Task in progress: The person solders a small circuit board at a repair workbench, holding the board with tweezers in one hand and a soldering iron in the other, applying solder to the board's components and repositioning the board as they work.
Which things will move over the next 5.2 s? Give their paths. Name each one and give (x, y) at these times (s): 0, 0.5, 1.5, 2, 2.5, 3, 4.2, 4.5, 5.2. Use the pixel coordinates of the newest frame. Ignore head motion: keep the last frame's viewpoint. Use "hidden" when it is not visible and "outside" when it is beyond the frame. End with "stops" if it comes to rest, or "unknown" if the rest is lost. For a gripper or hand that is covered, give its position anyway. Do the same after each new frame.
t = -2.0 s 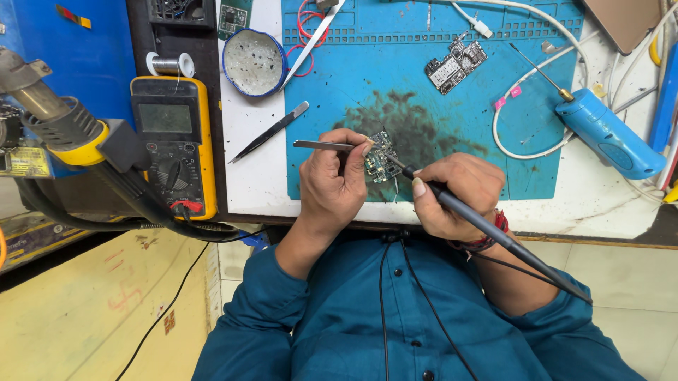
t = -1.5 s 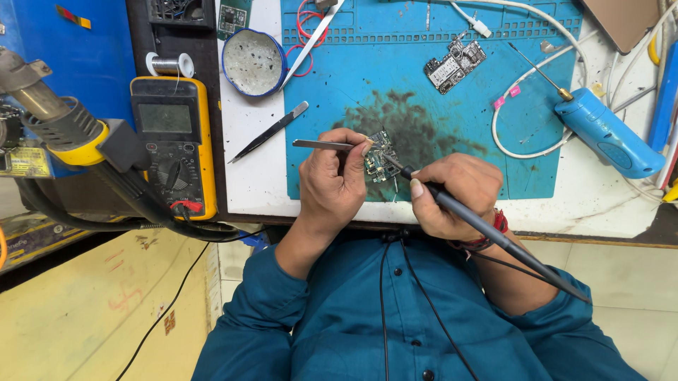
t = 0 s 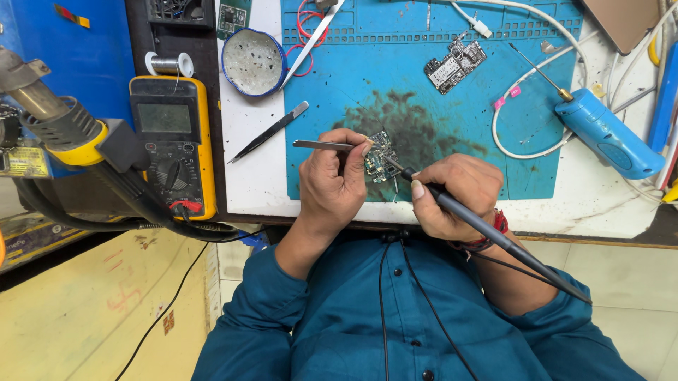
grey soldering iron: (465, 214) (465, 213) (465, 213) (465, 213) (464, 213) (464, 213) (481, 198) stops

